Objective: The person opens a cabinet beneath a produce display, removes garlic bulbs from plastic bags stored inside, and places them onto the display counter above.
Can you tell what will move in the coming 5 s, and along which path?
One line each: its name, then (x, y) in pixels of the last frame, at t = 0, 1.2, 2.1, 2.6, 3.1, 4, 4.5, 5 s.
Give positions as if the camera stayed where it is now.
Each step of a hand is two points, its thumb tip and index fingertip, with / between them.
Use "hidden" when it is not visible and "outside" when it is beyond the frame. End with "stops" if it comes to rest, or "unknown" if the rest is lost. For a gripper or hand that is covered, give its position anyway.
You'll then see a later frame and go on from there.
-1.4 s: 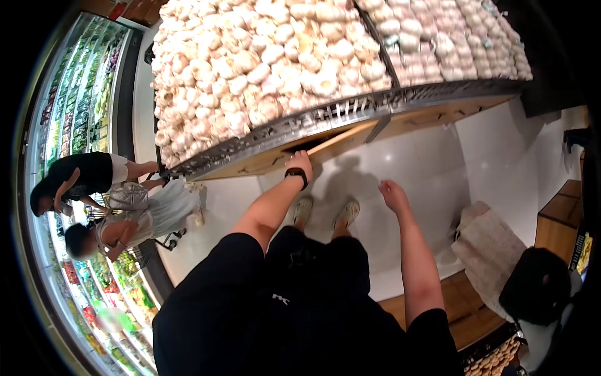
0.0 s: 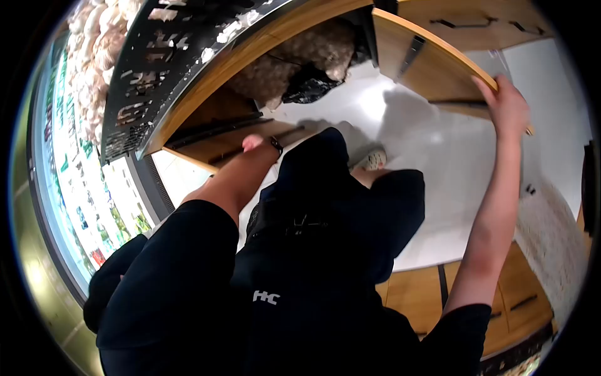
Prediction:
wooden cabinet door: (224, 144) (182, 155) stops
wooden cabinet door: (439, 70) (435, 61) (456, 58) (365, 71) stops
open clear plastic bag of garlic: (263, 80) (263, 80) (242, 94) (217, 97) (213, 113) (259, 115) (277, 127) (287, 128)
full sack of garlic: (319, 47) (319, 47) (319, 47) (319, 47) (319, 47) (203, 98) (202, 109) (202, 109)
left hand: (252, 162)/(248, 160) (238, 55)/(237, 50) (237, 61)/(234, 62) (246, 88)/(247, 87) (219, 105)/(225, 108) (234, 146)/(236, 146) (232, 105)/(240, 100) (230, 93)/(234, 88)
right hand: (474, 78)/(496, 89) (482, 65)/(509, 78) (517, 75)/(530, 71) (253, 86)/(253, 76) (230, 81)/(234, 77) (216, 73)/(220, 71) (243, 102)/(248, 99) (254, 91)/(260, 90)

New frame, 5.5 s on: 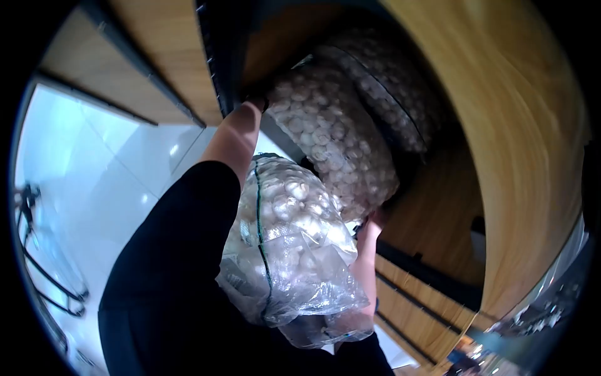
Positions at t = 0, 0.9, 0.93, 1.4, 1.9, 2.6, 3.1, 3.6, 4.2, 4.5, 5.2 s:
open clear plastic bag of garlic: (291, 240) (291, 240) (291, 240) (303, 263) (379, 285) (342, 207) (365, 258) (354, 250) (367, 298) stops
full sack of garlic: (333, 136) (339, 144) (341, 145) (393, 212) stops
left hand: (279, 92)/(276, 81) (293, 122)/(273, 99) (292, 125)/(276, 102) (258, 272)/(260, 256) (359, 183)/(352, 195) (363, 103)/(367, 89) (368, 193)/(384, 167) (321, 243)/(314, 234) (333, 174)/(349, 178) (327, 169)/(345, 165) (325, 174)/(343, 170)
right hand: (376, 202)/(371, 201) (386, 199)/(377, 197) (386, 198)/(377, 197) (342, 311)/(361, 278) (452, 290)/(449, 284) (458, 188)/(453, 181) (372, 248)/(368, 235) (356, 222)/(364, 197) (350, 217)/(352, 193) (335, 236)/(331, 211) (321, 241)/(327, 222)

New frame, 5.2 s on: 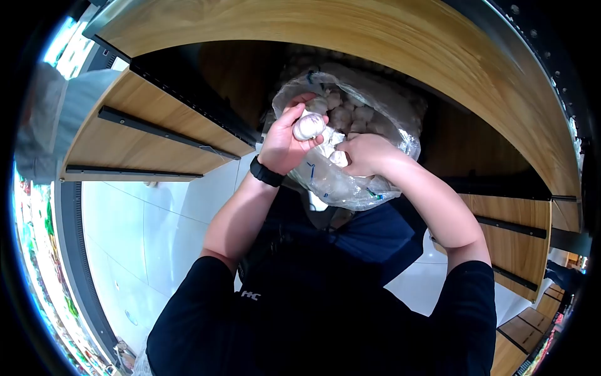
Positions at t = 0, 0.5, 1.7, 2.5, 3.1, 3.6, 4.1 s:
couple of garlic bulbs: (309, 124) (314, 127) (347, 134) hidden hidden hidden hidden
left hand: (295, 104)/(310, 96) (304, 109)/(310, 100) (351, 155)/(368, 126) unknown

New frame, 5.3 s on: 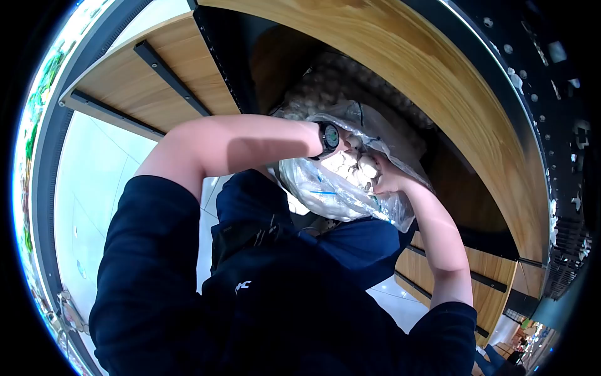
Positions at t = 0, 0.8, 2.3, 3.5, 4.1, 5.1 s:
left hand: (310, 163)/(337, 141) (311, 166)/(330, 147) (329, 161)/(336, 152) (334, 157)/(341, 147) (316, 166)/(328, 154) (347, 174)/(344, 146)
right hand: (370, 191)/(368, 151) (365, 183)/(370, 160) (382, 203)/(365, 181) (354, 195)/(350, 160) (352, 212)/(352, 181) (362, 193)/(357, 157)

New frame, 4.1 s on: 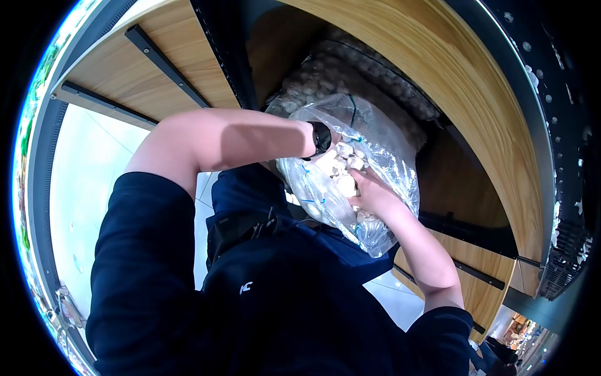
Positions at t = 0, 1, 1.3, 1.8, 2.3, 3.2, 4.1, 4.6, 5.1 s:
handful of garlic bulbs: hidden (355, 150) (343, 154) (340, 153) (348, 157) (346, 142) (318, 155) hidden hidden
handful of garlic bulbs: hidden hidden hidden (371, 176) (370, 181) (350, 183) (386, 185) (488, 303) hidden
left hand: (314, 153)/(326, 142) (346, 163)/(343, 133) (353, 161)/(347, 152) (372, 151)/(367, 157) (380, 155)/(374, 160) (378, 131)/(375, 140) (321, 107)/(353, 142) unknown
right hand: (350, 201)/(351, 170) (361, 182)/(357, 145) (349, 175)/(353, 147) (367, 189)/(370, 165) (367, 190)/(365, 176) (344, 201)/(348, 160) (408, 170)/(376, 156) (515, 297)/(476, 260) unknown

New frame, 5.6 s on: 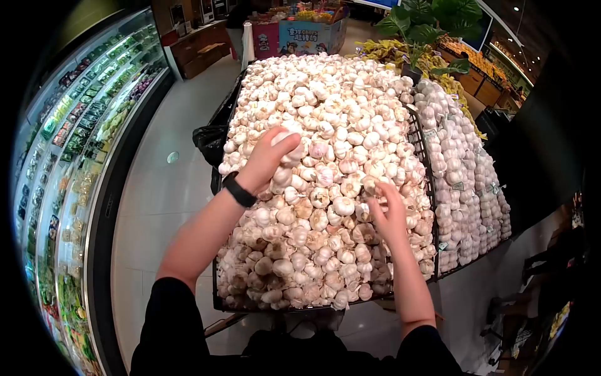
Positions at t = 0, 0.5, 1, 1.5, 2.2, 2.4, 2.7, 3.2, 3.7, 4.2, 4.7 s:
handful of garlic bulbs: (286, 155) (347, 128) hidden hidden hidden hidden hidden hidden hidden hidden hidden
small handful of garlic bulbs: hidden hidden hidden hidden hidden hidden hidden (304, 326) (331, 363) (322, 368) (323, 366)
left hand: (297, 137)/(298, 141) (352, 128)/(352, 121) (289, 335)/(288, 334) (297, 355)/(298, 349) outside outside outside (293, 317)/(298, 313) (326, 354)/(332, 354) (319, 360)/(326, 359) (321, 360)/(327, 358)
right hand: (371, 199)/(376, 184) (350, 322)/(341, 316) (310, 323)/(310, 325) (314, 307)/(317, 297) (317, 315)/(313, 312) (321, 317)/(320, 313) (322, 314)/(318, 308) (306, 322)/(298, 318) (302, 315)/(299, 307) (306, 316)/(301, 308) (319, 317)/(308, 311)

